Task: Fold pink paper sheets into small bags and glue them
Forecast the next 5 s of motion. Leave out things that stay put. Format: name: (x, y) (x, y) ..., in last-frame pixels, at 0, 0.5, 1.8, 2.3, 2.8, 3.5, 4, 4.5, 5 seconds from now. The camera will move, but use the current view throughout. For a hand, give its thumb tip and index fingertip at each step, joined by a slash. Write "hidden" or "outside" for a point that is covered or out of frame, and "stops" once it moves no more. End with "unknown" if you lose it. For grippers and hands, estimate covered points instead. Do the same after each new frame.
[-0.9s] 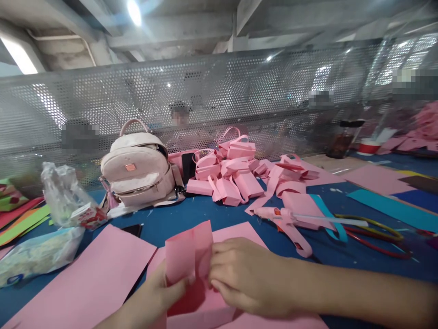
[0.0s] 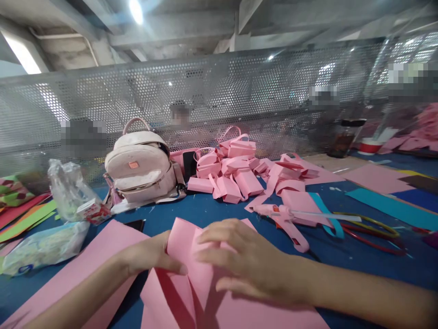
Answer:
partly folded pink paper bag: (186, 274) (198, 259) (200, 236) (208, 256) (199, 249) (199, 238) (199, 239) (200, 234) (201, 230)
left hand: (191, 270)/(203, 244) (198, 208)/(204, 214) (191, 227)/(197, 216) (206, 256)/(203, 258) (202, 242)/(203, 237) (184, 229)/(194, 228) (185, 231)/(195, 232) (182, 227)/(189, 233) (180, 228)/(186, 239)
right hand: (212, 280)/(196, 257) (206, 262)/(216, 269) (201, 225)/(204, 228) (203, 244)/(207, 240) (199, 240)/(205, 239) (191, 226)/(197, 227) (193, 224)/(194, 228) (199, 215)/(199, 219) (202, 211)/(201, 217)

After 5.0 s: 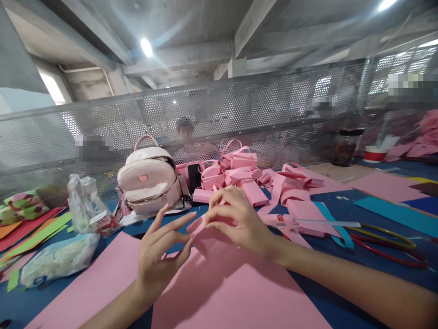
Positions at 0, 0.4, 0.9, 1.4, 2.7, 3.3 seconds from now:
partly folded pink paper bag: (206, 236) (212, 264) (212, 281) (217, 281) (199, 238) (198, 236)
left hand: (187, 234)/(193, 244) (203, 243)/(206, 241) (205, 245)/(209, 233) (207, 258)/(205, 265) (194, 234)/(191, 218) (191, 232)/(189, 213)
right hand: (206, 218)/(206, 224) (205, 248)/(205, 253) (204, 249)/(203, 256) (203, 257)/(201, 261) (211, 217)/(211, 224) (211, 216)/(212, 223)

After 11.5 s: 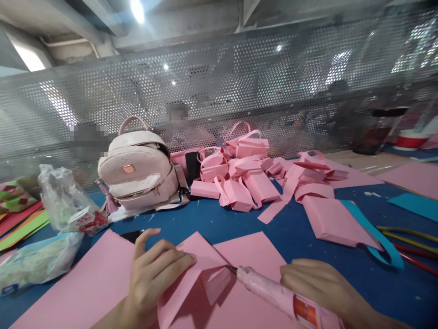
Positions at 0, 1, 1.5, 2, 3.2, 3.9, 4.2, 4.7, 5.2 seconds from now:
partly folded pink paper bag: (194, 274) (193, 275) (192, 272) (192, 272) (190, 285) outside outside outside outside
pink hot glue gun: (294, 305) (296, 319) (308, 320) (311, 317) outside stops
left hand: (177, 255)/(195, 256) (177, 255)/(194, 256) (172, 250)/(191, 252) (172, 257)/(189, 256) (179, 268)/(184, 271) (180, 323)/outside (162, 254)/(160, 218) (197, 304)/(200, 286) (192, 306)/(184, 303)
right hand: (286, 286)/(301, 314) (288, 303)/(302, 317) (288, 294)/(304, 315) (297, 304)/(300, 311) unknown

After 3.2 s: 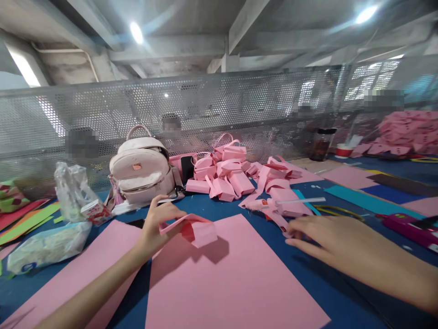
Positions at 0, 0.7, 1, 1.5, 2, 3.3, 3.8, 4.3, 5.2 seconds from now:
partly folded pink paper bag: (193, 228) (188, 270) (198, 237) (209, 241) stops
left hand: (186, 219)/(189, 223) (189, 244)/(188, 244) (178, 205)/(176, 186) (200, 227)/(200, 226) (197, 223)/(191, 232) (200, 230)/(192, 238) stops

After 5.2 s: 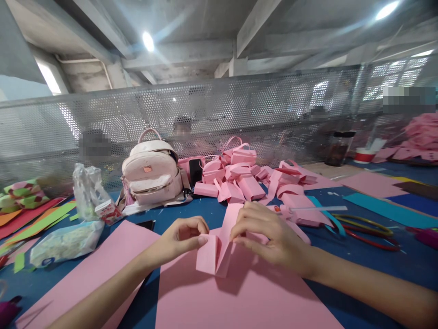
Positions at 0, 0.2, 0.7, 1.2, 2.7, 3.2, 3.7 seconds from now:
right hand: (233, 237)/(234, 242) (234, 236)/(238, 244) (234, 231)/(239, 242) (236, 233)/(237, 241) (247, 245)/(246, 249) (244, 228)/(255, 235) (241, 223)/(259, 237)

